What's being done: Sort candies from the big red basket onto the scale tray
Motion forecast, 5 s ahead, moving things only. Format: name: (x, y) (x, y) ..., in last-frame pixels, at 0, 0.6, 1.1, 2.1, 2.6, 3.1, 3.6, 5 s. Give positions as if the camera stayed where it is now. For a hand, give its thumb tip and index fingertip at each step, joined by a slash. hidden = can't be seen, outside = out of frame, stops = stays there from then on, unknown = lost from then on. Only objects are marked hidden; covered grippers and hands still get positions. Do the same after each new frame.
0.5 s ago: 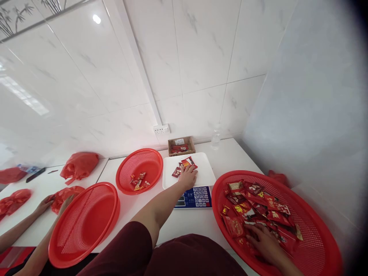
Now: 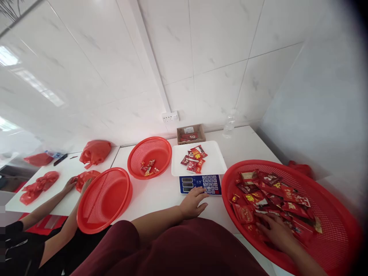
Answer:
small red plastic basket: (104, 200) (104, 200) (104, 200) (104, 200) (104, 200) (99, 199) (109, 206) hidden
left hand: (207, 206)/(210, 197) (185, 203)/(189, 198) (188, 170)/(184, 161) (202, 165)/(198, 153) (196, 168)/(193, 160) (125, 189)/(132, 176) (133, 183)/(140, 173) unknown

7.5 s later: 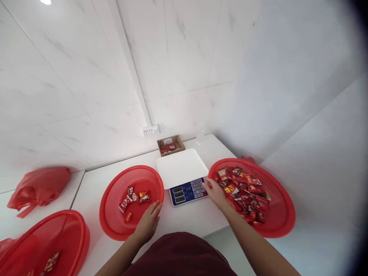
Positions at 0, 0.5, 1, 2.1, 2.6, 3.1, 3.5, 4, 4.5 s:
red and yellow candy packet: hidden hidden hidden hidden hidden (233, 189) (206, 175) (184, 169) (184, 169)
left hand: (156, 217)/(162, 205) (164, 208)/(169, 201) (182, 206)/(186, 202) (190, 203)/(194, 200) (215, 195)/(214, 188) (245, 197)/(239, 191) (211, 175)/(207, 173) (188, 176)/(186, 176) (190, 189)/(190, 189)
right hand: (202, 183)/(201, 178) (221, 202)/(216, 193) (231, 187)/(227, 182) (229, 201)/(225, 199) (237, 177)/(238, 176) (246, 177)/(247, 179) (250, 182)/(250, 182) (238, 185)/(239, 183) (240, 195)/(236, 189)

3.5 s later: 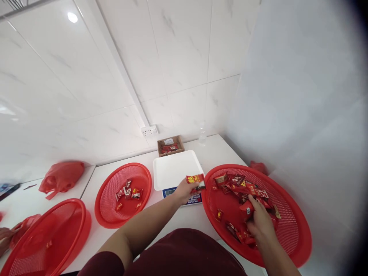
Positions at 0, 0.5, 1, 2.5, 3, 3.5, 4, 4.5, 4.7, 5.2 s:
red and yellow candy packet: (195, 181) (176, 172) stops
red candy packet with white lettering: hidden hidden hidden (210, 202) (174, 179) (169, 174) stops
red candy packet with white lettering: hidden hidden hidden hidden hidden (200, 188) (180, 174) stops
left hand: (200, 182)/(198, 179) (178, 179)/(177, 179) (178, 193)/(178, 193) (208, 202)/(208, 197) (173, 174)/(172, 172) (164, 187)/(162, 183) (161, 202)/(161, 199) (168, 207)/(167, 205) (169, 210)/(169, 207) (173, 209)/(172, 207)
right hand: (247, 194)/(249, 193) (233, 195)/(235, 194) (238, 207)/(234, 199) (210, 205)/(212, 197) (215, 202)/(218, 200) (203, 192)/(203, 186) unknown

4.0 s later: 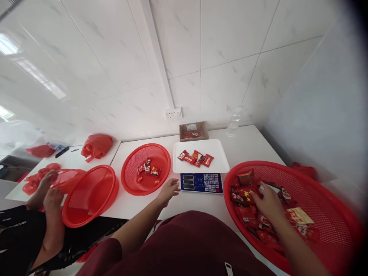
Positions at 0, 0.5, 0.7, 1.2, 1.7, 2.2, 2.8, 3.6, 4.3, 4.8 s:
small orange candy packet: hidden hidden hidden (258, 208) (254, 194) (224, 183) (186, 166) (183, 167) (185, 164) (186, 162)
left hand: (179, 183)/(179, 180) (186, 189)/(185, 187) (187, 192)/(186, 189) (191, 192)/(190, 190) (228, 196)/(227, 184) (228, 182)/(229, 183) (188, 165)/(182, 163) (211, 168)/(211, 157) (187, 172)/(189, 168) (188, 158)/(188, 157)

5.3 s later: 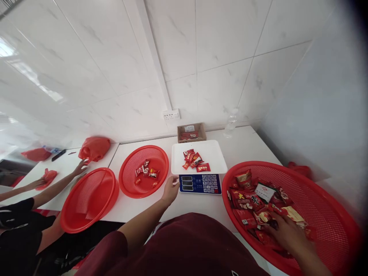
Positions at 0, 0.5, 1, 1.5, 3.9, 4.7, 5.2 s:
small red plastic basket: (144, 171) (144, 171) (144, 171) (144, 171) (135, 159) (118, 149) (118, 149)
small red plastic basket: (89, 199) (89, 199) (89, 199) (89, 199) (89, 199) (104, 205) (125, 197)
left hand: (178, 183)/(178, 178) (183, 191)/(184, 189) (189, 194)/(190, 192) (190, 195)/(191, 194) (147, 173)/(151, 164) (143, 188)/(139, 187) (157, 217)/(158, 203)

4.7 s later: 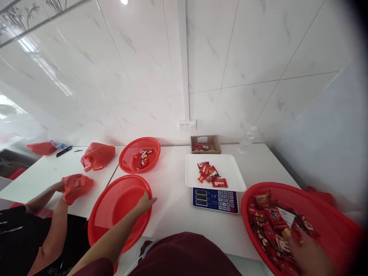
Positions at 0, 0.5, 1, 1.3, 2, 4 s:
small red plastic basket: (120, 214) (144, 208) (155, 203) (161, 199) (161, 202) (160, 172)
red and yellow candy packet: (212, 173) (209, 172) (208, 172) (211, 164) (174, 192) (174, 192)
red candy packet with white lettering: (205, 170) (203, 172) (187, 184) (176, 192) (152, 208) (152, 208)
left hand: (155, 198)/(151, 196) (172, 232)/(171, 216) unknown

